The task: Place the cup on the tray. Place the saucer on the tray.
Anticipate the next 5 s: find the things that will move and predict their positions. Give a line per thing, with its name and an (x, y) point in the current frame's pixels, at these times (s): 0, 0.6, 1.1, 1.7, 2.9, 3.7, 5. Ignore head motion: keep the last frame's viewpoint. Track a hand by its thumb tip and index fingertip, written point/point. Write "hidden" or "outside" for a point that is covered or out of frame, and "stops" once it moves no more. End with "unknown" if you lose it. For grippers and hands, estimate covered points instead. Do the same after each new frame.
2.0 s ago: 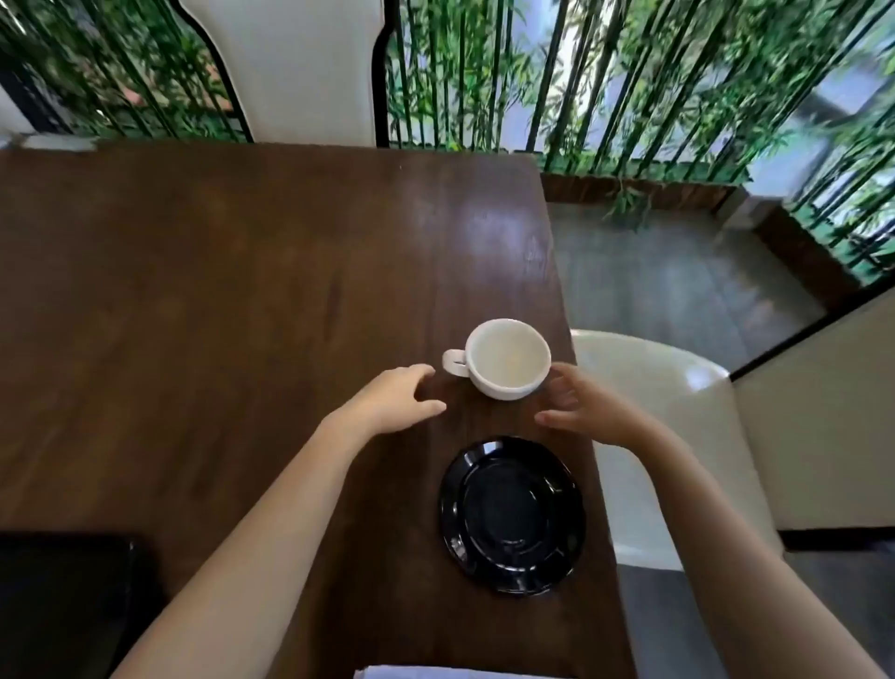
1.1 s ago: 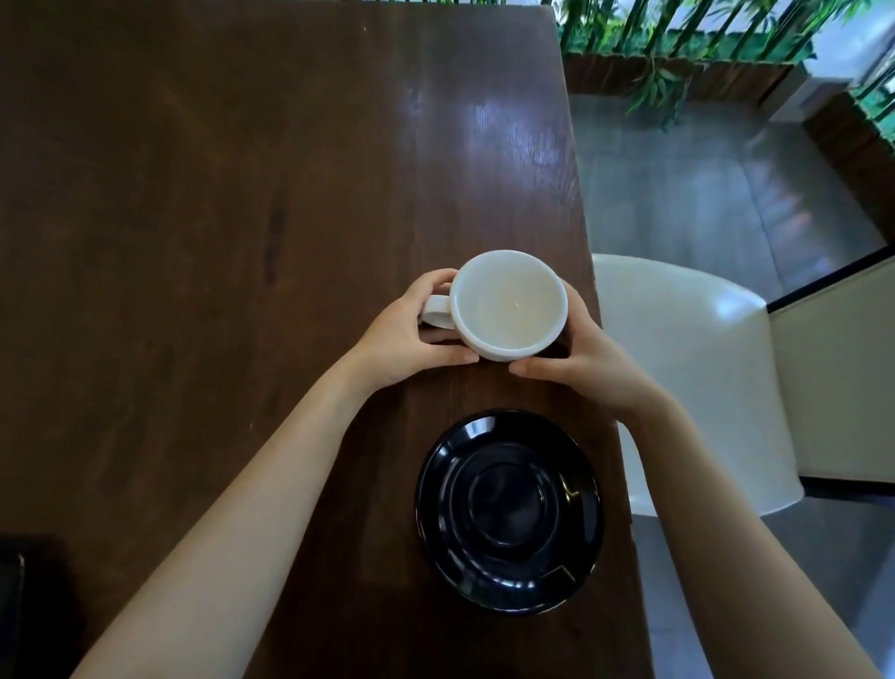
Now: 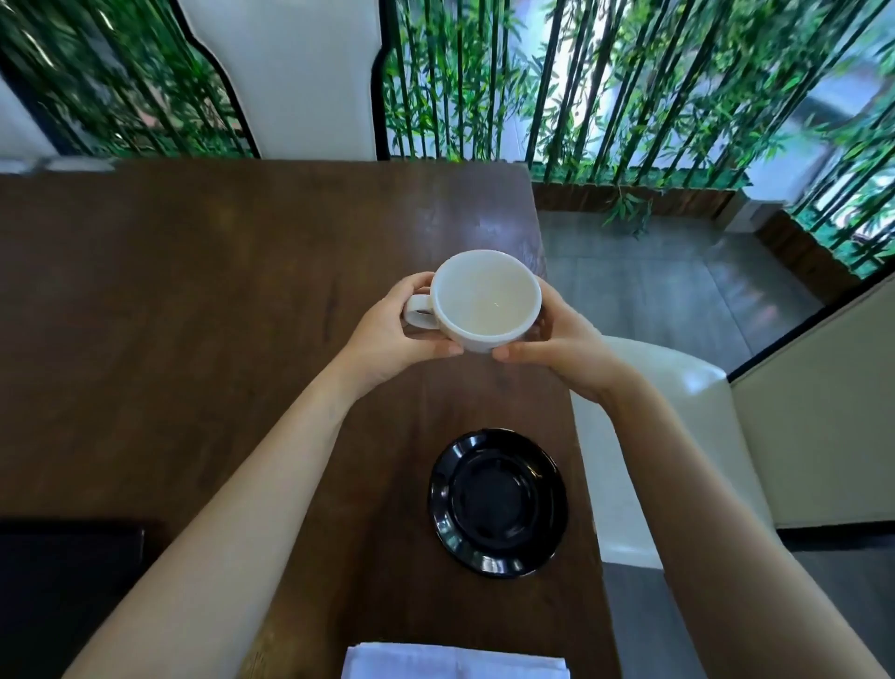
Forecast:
white ceramic cup: (485, 298) (301, 252) outside outside outside stops
left hand: (467, 345)/(448, 279) (276, 346)/(223, 234) outside outside outside outside (456, 470)/(471, 423)
right hand: (494, 358)/(501, 277) (329, 350)/(314, 205) outside outside outside outside (533, 477)/(533, 411)

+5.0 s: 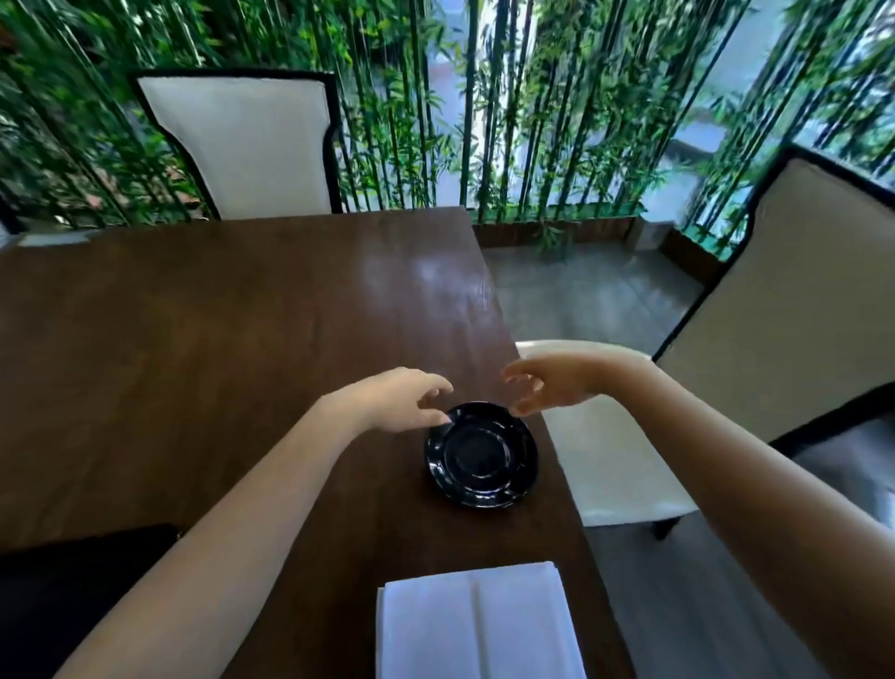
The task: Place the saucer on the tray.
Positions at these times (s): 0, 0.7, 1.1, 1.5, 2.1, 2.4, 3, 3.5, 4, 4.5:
black glossy saucer: (481, 455) (481, 455) (481, 448) (482, 448) (461, 434) (415, 429) (22, 592) outside outside outside
left hand: (449, 415)/(454, 386) (436, 438)/(437, 402) (444, 460)/(438, 415) (441, 460)/(438, 418) (408, 443)/(408, 395) (358, 437)/(357, 382) outside outside outside outside
right hand: (506, 408)/(499, 369) (518, 444)/(506, 410) (518, 461)/(504, 407) (519, 458)/(504, 405) (506, 437)/(490, 379) (473, 423)/(455, 360) (201, 499)/(143, 428) outside outside outside

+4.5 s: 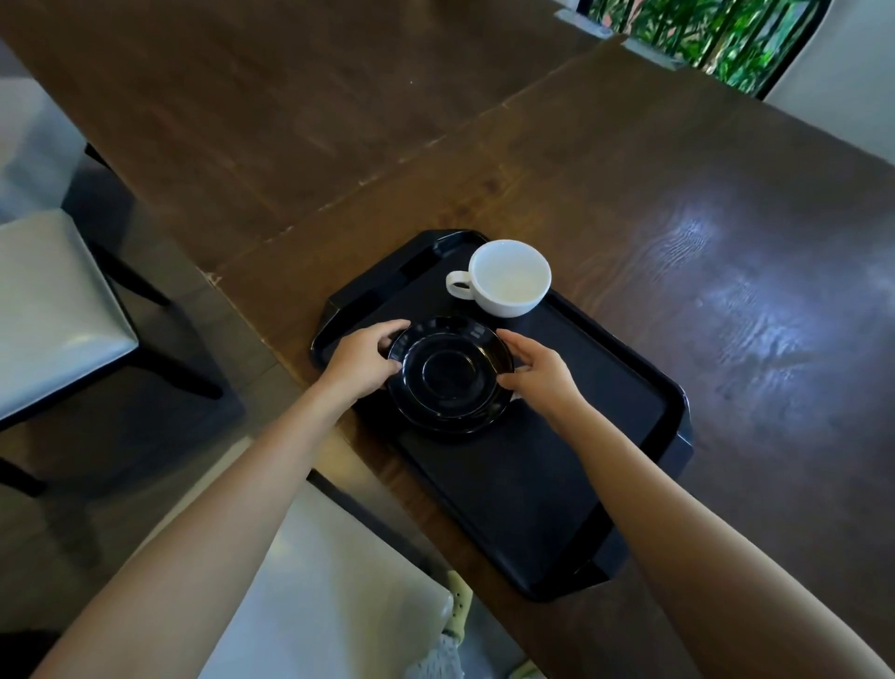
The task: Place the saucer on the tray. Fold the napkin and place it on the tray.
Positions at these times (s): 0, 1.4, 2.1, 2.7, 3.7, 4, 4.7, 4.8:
black glossy saucer: (450, 374) (466, 392) stops
left hand: (397, 362)/(408, 317) (635, 420)/(638, 387) outside outside outside outside outside outside
right hand: (503, 384)/(498, 332) (706, 485)/(690, 442) outside outside outside outside outside outside

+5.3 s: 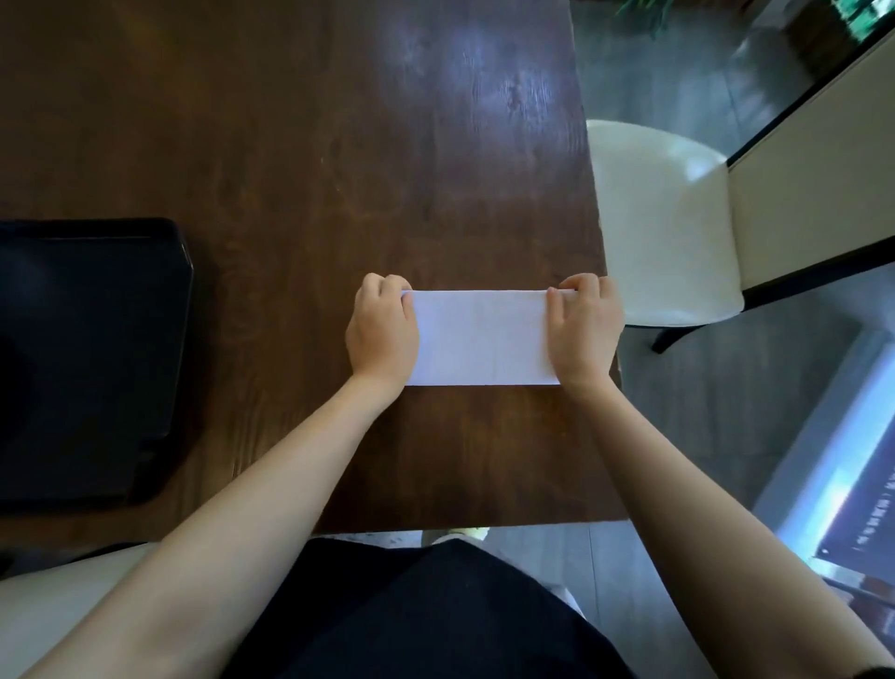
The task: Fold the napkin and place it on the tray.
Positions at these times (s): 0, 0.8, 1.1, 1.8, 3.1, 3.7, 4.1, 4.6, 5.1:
white cloth napkin: (482, 337) (484, 342) (478, 340) (479, 335) (471, 242) (457, 217) (448, 364) (447, 344) (442, 336)
left hand: (399, 292)/(402, 293) (438, 319)/(420, 280) (439, 316)/(424, 274) (406, 325)/(377, 282) (469, 172)/(477, 153) (409, 221)/(416, 215) (435, 465)/(434, 454) (417, 370)/(420, 352) (392, 294)/(399, 293)
right hand: (561, 288)/(567, 289) (531, 321)/(541, 280) (507, 301)/(521, 257) (548, 319)/(563, 273) (516, 131)/(508, 123) (526, 190)/(524, 184) (510, 442)/(506, 435) (494, 356)/(490, 350) (472, 280)/(465, 284)

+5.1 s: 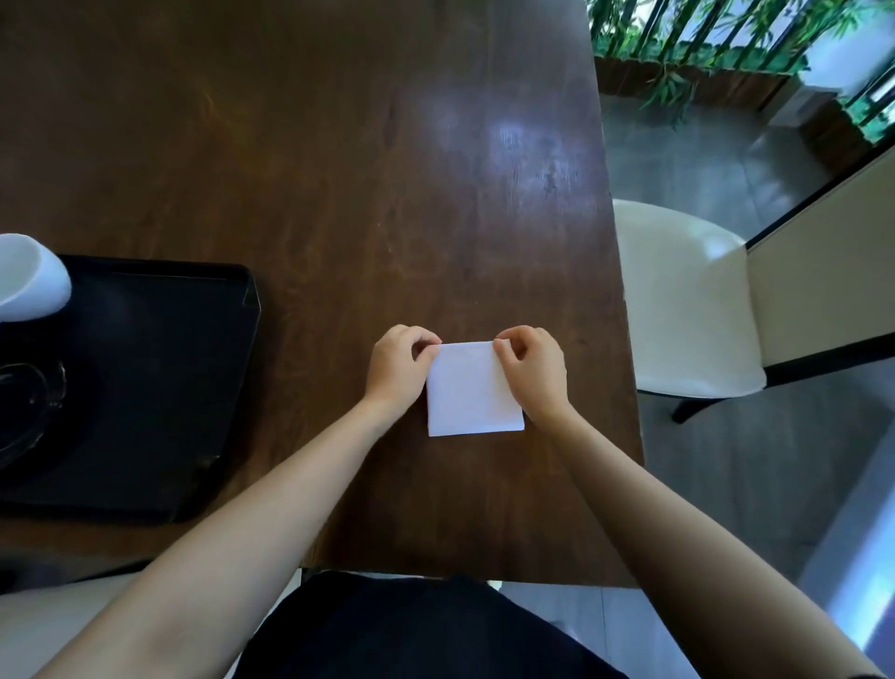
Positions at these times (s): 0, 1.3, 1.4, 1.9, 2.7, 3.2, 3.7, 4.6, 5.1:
white cloth napkin: (471, 388) (470, 386) (470, 386) (492, 398) (571, 254) (578, 229) (582, 255) (533, 191) (100, 237)
left hand: (431, 345)/(437, 345) (462, 377)/(457, 332) (463, 377)/(457, 331) (484, 359)/(459, 347) (546, 198)/(542, 245) (524, 175)/(530, 211) (526, 197)/(551, 219) (424, 94)/(460, 143) outside/(30, 204)
right hand: (505, 339)/(498, 342) (478, 380)/(489, 335) (477, 382)/(490, 334) (498, 391)/(534, 333) (624, 219)/(587, 270) (663, 160)/(646, 239) (676, 189)/(646, 250) (614, 53)/(627, 159) (106, 95)/(184, 176)

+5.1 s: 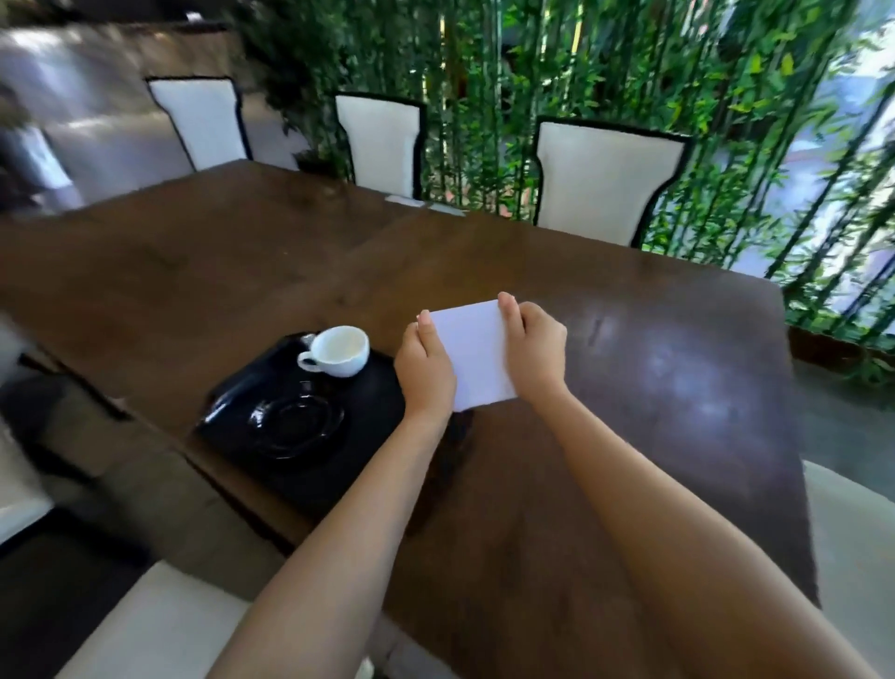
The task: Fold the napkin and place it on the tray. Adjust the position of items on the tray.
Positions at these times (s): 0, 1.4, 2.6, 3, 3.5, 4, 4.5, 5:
black glossy saucer: (295, 421) (295, 421) (295, 421) (295, 421) (295, 421) (295, 421) (300, 425) (277, 419)
white cloth napkin: (473, 354) (378, 426) stops
left hand: (420, 313)/(440, 328) (356, 459)/(341, 437) (275, 369)/(273, 353) (299, 361)/(306, 351) (318, 352)/(319, 341) (324, 350)/(318, 337) (264, 413)/(279, 389) (246, 409)/(261, 388)
right hand: (506, 296)/(524, 339) (379, 452)/(404, 395) (370, 370)/(390, 351) (346, 367)/(361, 335) (346, 373)/(373, 345) (350, 374)/(381, 346) (320, 440)/(343, 391) (297, 441)/(324, 393)

